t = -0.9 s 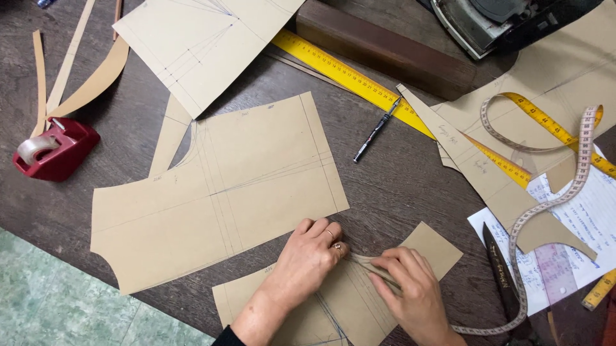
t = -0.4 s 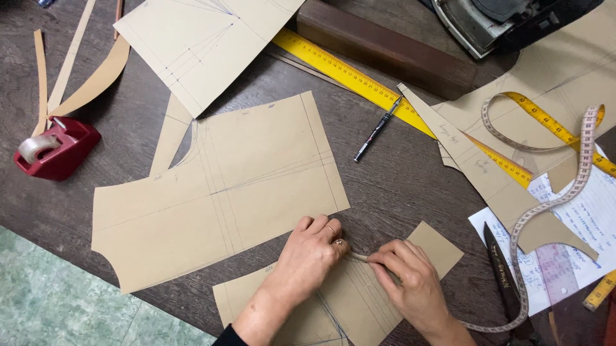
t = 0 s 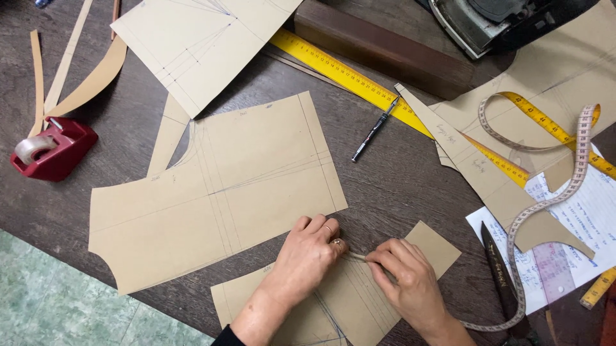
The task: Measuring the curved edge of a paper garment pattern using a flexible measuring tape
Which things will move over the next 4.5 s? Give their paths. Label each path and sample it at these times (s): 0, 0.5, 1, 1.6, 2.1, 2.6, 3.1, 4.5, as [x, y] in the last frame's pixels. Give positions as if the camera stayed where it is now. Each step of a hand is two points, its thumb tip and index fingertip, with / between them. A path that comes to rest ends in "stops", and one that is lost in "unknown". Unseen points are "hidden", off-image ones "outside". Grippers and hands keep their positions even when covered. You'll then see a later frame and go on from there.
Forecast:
left hand: [340, 250]/[334, 253] [354, 258]/[354, 255] [357, 257]/[359, 256] [361, 256]/[356, 256] [362, 257]/[357, 257] [374, 259]/[368, 261] [378, 258]/[373, 256] [395, 250]/[388, 254]
right hand: [370, 263]/[368, 261] [371, 263]/[369, 260] [382, 267]/[382, 259] [385, 261]/[385, 258] [385, 261]/[386, 258] [387, 261]/[385, 256] [404, 252]/[402, 247] [409, 243]/[405, 238]

